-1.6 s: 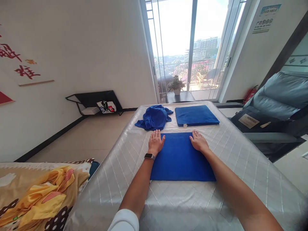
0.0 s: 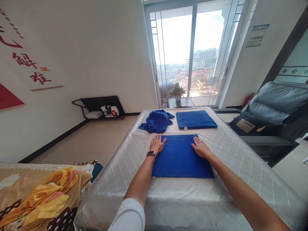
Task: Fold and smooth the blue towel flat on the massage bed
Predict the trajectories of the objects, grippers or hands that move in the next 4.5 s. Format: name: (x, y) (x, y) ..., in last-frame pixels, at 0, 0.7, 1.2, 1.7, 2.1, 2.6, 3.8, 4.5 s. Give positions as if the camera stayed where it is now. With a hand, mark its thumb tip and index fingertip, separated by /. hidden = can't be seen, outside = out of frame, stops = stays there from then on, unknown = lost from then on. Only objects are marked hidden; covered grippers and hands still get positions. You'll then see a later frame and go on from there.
left hand: (166, 139)/(161, 135) (195, 143)/(189, 138) (167, 142)/(159, 138) (165, 141)/(159, 136) (205, 155)/(200, 145) (166, 157)/(161, 149) (206, 167)/(202, 156) (163, 167)/(157, 156)
right hand: (192, 144)/(194, 138) (193, 145)/(194, 139) (192, 144)/(194, 138) (193, 153)/(196, 146) (196, 156)/(195, 146) unknown

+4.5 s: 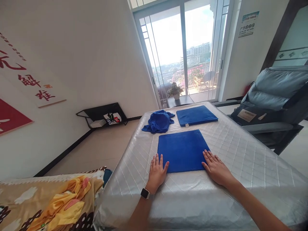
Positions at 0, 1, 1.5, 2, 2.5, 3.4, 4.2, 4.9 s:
left hand: (169, 163)/(162, 155) (181, 158)/(175, 149) (203, 149)/(198, 141) (165, 146)/(159, 143) (165, 145)/(160, 142) (199, 142)/(199, 135) (171, 137)/(165, 133) (169, 137)/(163, 134)
right hand: (203, 163)/(203, 152) (196, 148)/(197, 141) (199, 149)/(198, 141) (198, 148)/(198, 141) (195, 136)/(197, 130) stops

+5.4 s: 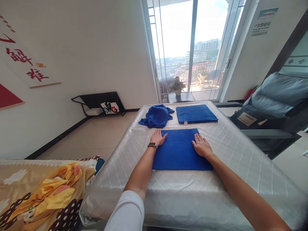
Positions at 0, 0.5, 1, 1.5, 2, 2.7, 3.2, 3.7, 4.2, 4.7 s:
left hand: (166, 133)/(159, 129) (204, 137)/(200, 133) (168, 136)/(163, 132) (203, 146)/(198, 138) (164, 149)/(159, 143) (180, 154)/(175, 145) (185, 161)/(182, 150) (164, 162)/(160, 151) (165, 162)/(160, 152) (184, 154)/(178, 145)

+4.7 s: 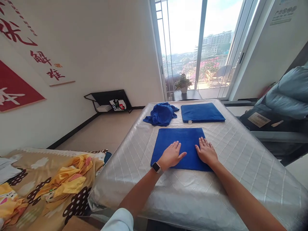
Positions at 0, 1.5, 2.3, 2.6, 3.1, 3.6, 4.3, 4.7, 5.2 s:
left hand: (186, 153)/(181, 144) (169, 138)/(164, 134) (203, 135)/(200, 130) (188, 134)/(184, 129) (172, 132)/(168, 128) (172, 132)/(168, 128) (200, 135)/(196, 128) (188, 141)/(183, 135) (165, 148)/(160, 141)
right hand: (197, 146)/(200, 139) (193, 134)/(197, 128) (197, 136)/(197, 129) (195, 133)/(198, 129) (195, 133)/(198, 128) (197, 135)/(200, 129) (196, 143)/(199, 135) stops

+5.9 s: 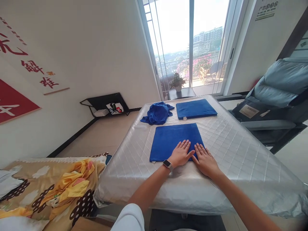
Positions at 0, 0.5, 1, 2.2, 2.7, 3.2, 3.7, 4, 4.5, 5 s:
left hand: (194, 152)/(191, 143) (164, 156)/(159, 146) (163, 155)/(156, 146) (165, 136)/(160, 132) (164, 135)/(158, 132) (163, 136)/(158, 132) (196, 138)/(194, 130) (189, 129)/(186, 125) (164, 131)/(160, 128) (165, 130)/(160, 128)
right hand: (192, 156)/(195, 146) (193, 156)/(195, 146) (190, 139)/(193, 132) (191, 140)/(193, 133) (191, 129)/(193, 123) stops

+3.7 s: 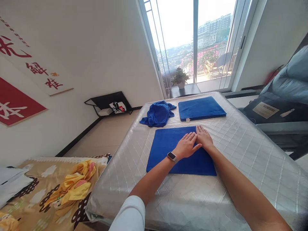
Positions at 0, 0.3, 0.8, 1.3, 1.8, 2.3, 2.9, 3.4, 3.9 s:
left hand: (201, 146)/(198, 135) (193, 133)/(189, 128) (165, 135)/(160, 131) (165, 134)/(160, 130) (163, 134)/(158, 130) (201, 153)/(197, 142) (161, 164)/(155, 152) (157, 171)/(158, 167) (160, 175)/(157, 167)
right hand: (195, 134)/(196, 127) (195, 133)/(197, 127) (195, 133)/(198, 127) (194, 133)/(196, 126) (197, 153)/(201, 143) (199, 153)/(200, 143) (199, 161)/(198, 152) (210, 174)/(207, 173) (213, 174)/(209, 169)

